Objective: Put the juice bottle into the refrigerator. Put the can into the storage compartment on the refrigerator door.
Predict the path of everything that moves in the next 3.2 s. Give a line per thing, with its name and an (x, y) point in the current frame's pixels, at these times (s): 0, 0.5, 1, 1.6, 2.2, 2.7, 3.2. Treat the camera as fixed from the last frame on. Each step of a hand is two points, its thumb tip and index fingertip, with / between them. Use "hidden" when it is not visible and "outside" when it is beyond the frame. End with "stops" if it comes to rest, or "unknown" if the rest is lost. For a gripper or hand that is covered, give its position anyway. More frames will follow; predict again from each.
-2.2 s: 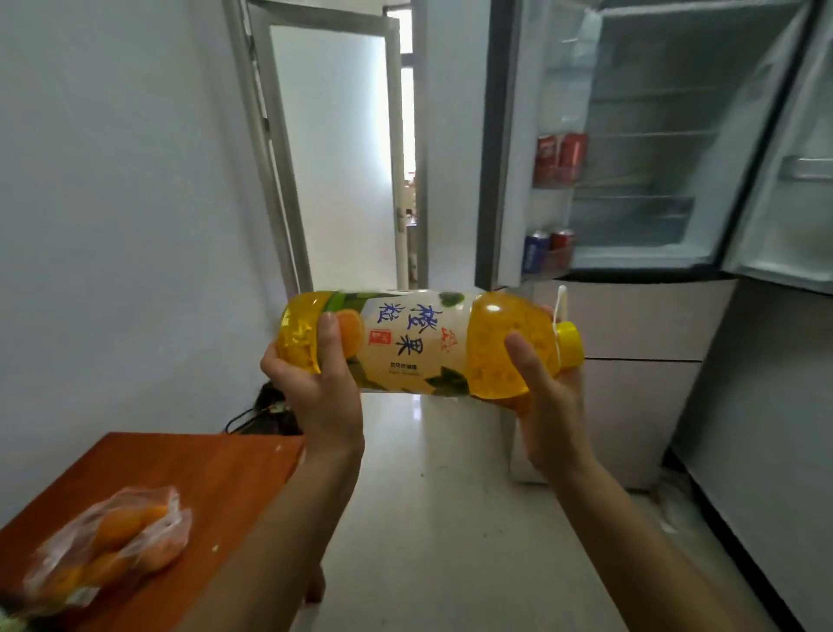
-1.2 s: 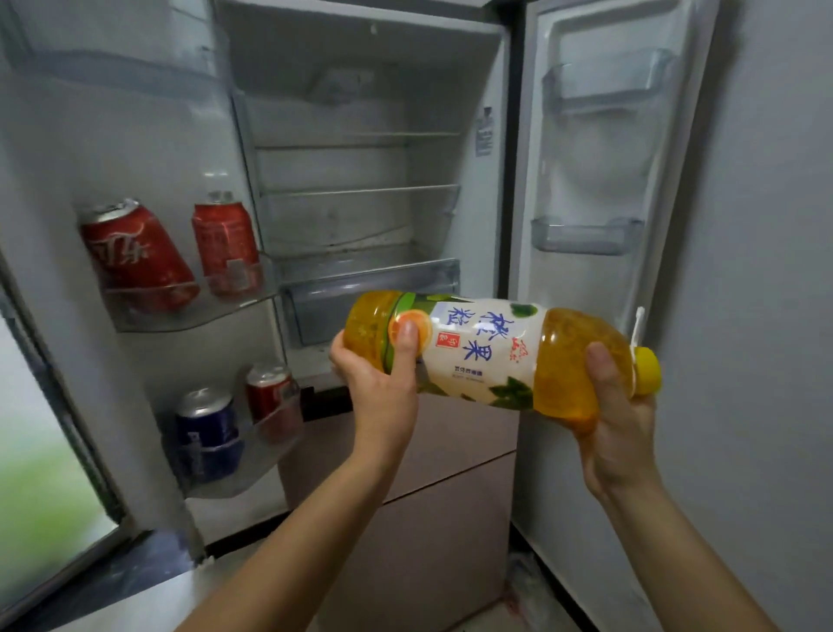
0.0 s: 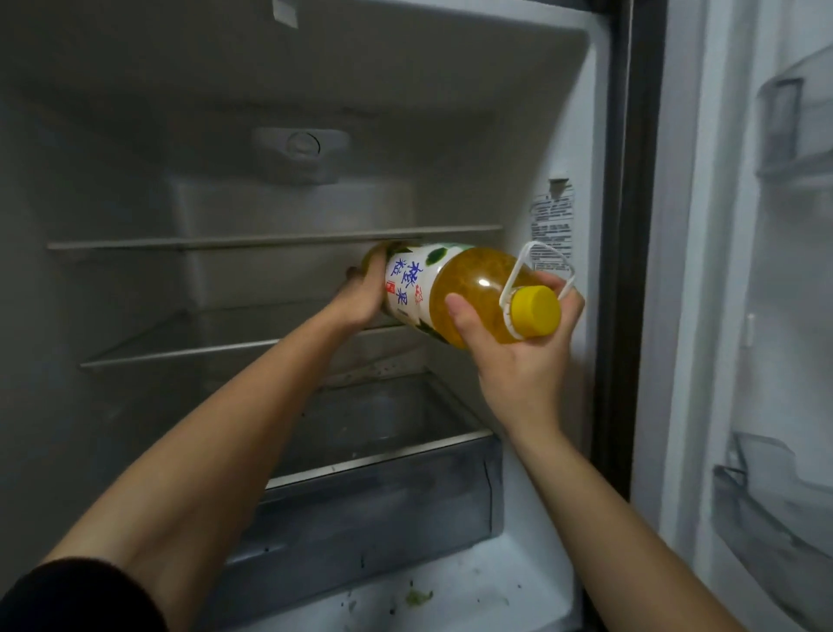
orange juice bottle: (449, 291) (414, 272) (416, 268) (423, 279) (423, 279) hidden hidden
left hand: (390, 234)/(389, 267) (355, 277)/(362, 292) (343, 261)/(357, 279) (315, 466)/(290, 443) outside unknown
right hand: (454, 303)/(532, 271) (407, 287)/(458, 253) (405, 283)/(460, 257) (436, 470)/(457, 418) outside unknown

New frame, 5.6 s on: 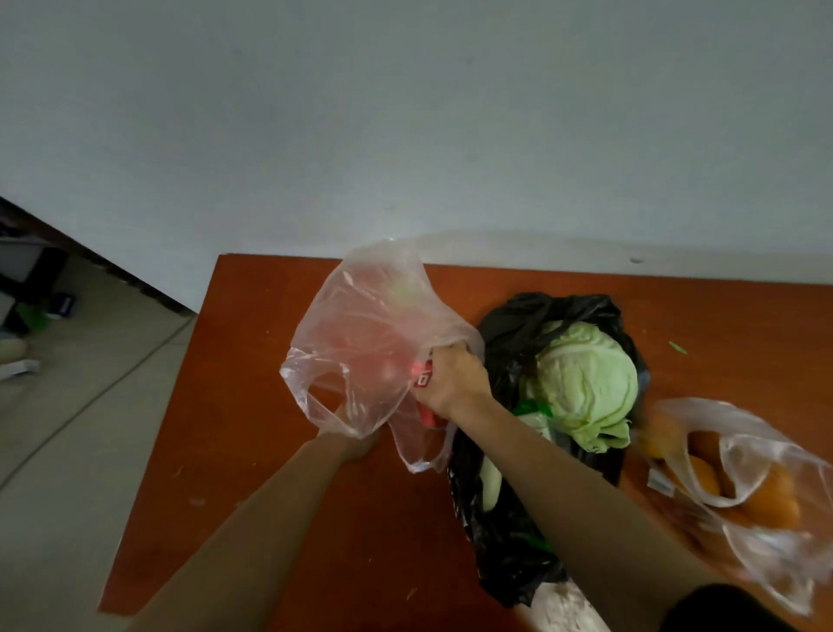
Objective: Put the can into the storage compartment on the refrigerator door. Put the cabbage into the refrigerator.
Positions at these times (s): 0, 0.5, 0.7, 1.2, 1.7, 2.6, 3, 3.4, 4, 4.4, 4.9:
red cola can: (427, 388) (459, 409) (544, 455) hidden hidden hidden hidden hidden hidden hidden hidden
left hand: (374, 418)/(367, 406) (400, 383)/(416, 395) (487, 419)/(505, 424) unknown
right hand: (417, 381)/(435, 370) (440, 428)/(488, 368) (538, 479)/(600, 426) unknown

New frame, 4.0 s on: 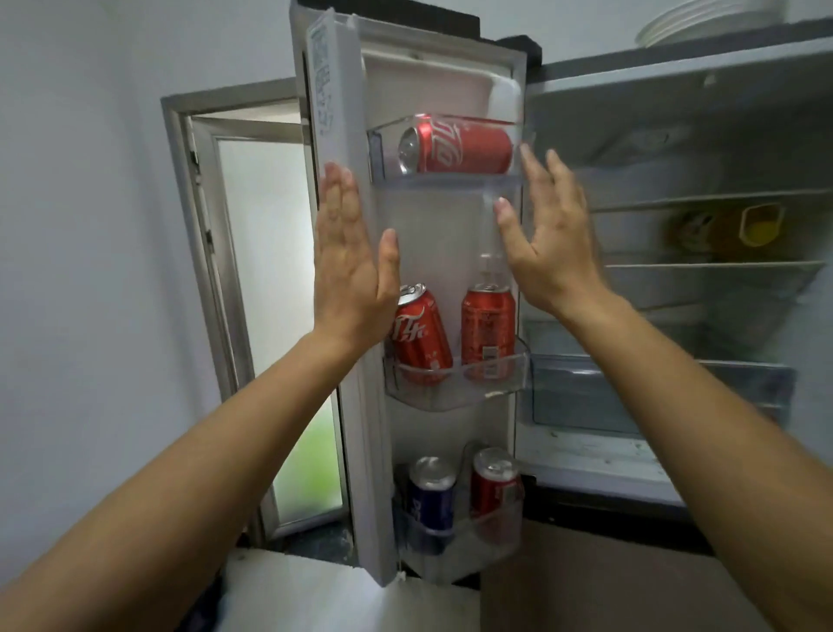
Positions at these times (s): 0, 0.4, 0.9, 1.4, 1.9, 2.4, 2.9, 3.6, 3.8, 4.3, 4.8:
left hand: (387, 231)/(343, 177) (346, 398)/(328, 345) outside unknown
right hand: (500, 202)/(526, 151) (458, 341)/(490, 291) outside outside outside outside unknown

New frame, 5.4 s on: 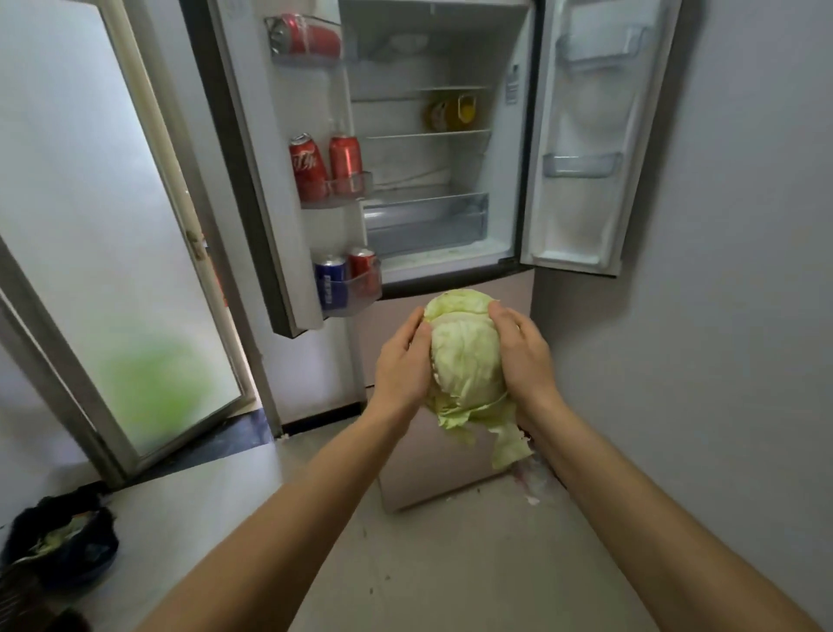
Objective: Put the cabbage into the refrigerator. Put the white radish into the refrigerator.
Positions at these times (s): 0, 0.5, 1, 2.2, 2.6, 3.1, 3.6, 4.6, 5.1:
green cabbage: (465, 354) (471, 226) (473, 192) (436, 175) stops
left hand: (430, 318)/(434, 302) (444, 196)/(441, 184) (451, 164)/(450, 156) (418, 151)/(422, 168) (416, 176)/(414, 186) (413, 187)/(408, 194) (423, 188)/(411, 183) (274, 330)/(236, 313) outside
right hand: (493, 301)/(489, 309) (490, 184)/(489, 187) (486, 153)/(487, 156) (438, 168)/(447, 156) (429, 166)/(452, 152) (430, 171)/(453, 153) (447, 189)/(452, 179) (306, 289)/(305, 246) outside

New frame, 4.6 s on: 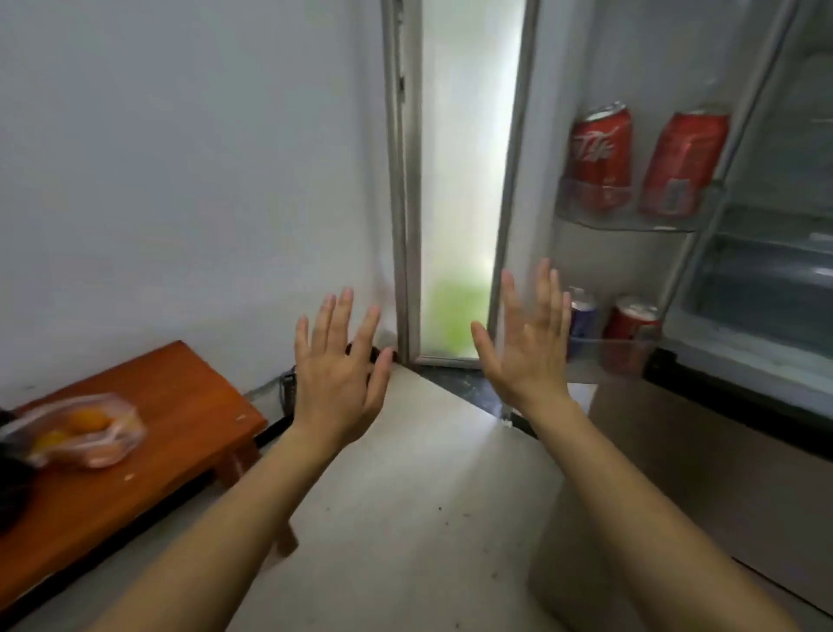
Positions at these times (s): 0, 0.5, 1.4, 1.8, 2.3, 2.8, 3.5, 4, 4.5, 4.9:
white radish: hidden outside outside outside outside outside outside (73, 393) outside (691, 569)
left hand: (385, 351)/(371, 310) (69, 388)/(46, 364) outside outside outside outside outside/(2, 424) (60, 360)/(96, 322) outside/(197, 457) (678, 578)/(604, 387)
right hand: (478, 322)/(512, 269) (175, 350)/(186, 301) outside outside outside outside outside/(22, 441) (34, 475)/(108, 426) outside outside

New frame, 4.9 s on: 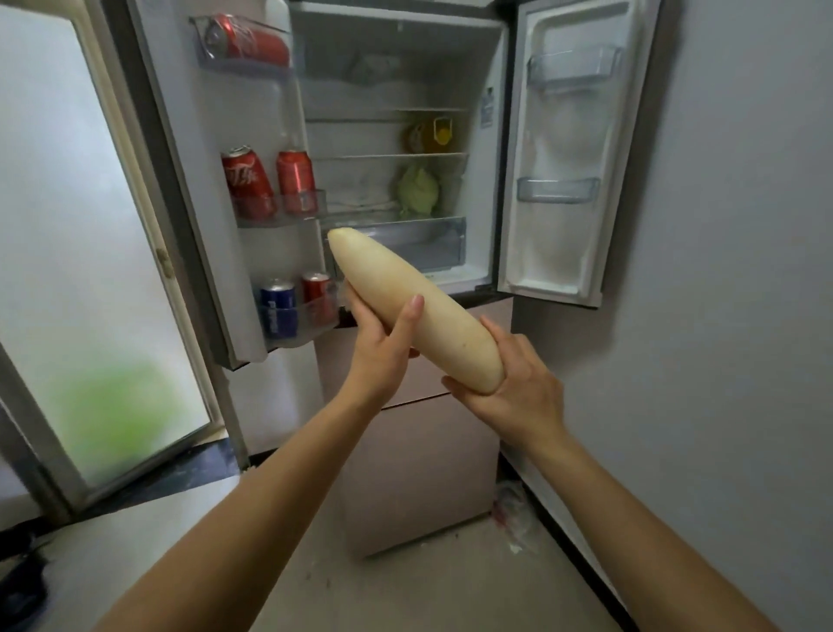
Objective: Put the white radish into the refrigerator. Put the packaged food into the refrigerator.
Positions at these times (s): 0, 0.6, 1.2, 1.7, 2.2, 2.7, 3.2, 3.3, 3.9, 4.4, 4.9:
white radish: (416, 310) (434, 225) (410, 197) (374, 195) (355, 201) (366, 205) (366, 205) (366, 205) (366, 205) hidden hidden
left hand: (416, 300)/(354, 270) (432, 210)/(400, 206) (405, 181)/(388, 195) (368, 211)/(358, 220) (366, 219)/(355, 221) (361, 213)/(354, 227) (389, 260)/(374, 257) (394, 275)/(377, 271) (335, 359)/(306, 347) outside unknown
right hand: (444, 383)/(481, 318) (453, 261)/(469, 224) (423, 213)/(430, 191) (383, 204)/(388, 195) (364, 209)/(368, 200) (392, 213)/(401, 214) (423, 254)/(425, 241) (422, 268)/(423, 255) (360, 330)/(361, 297) outside outside

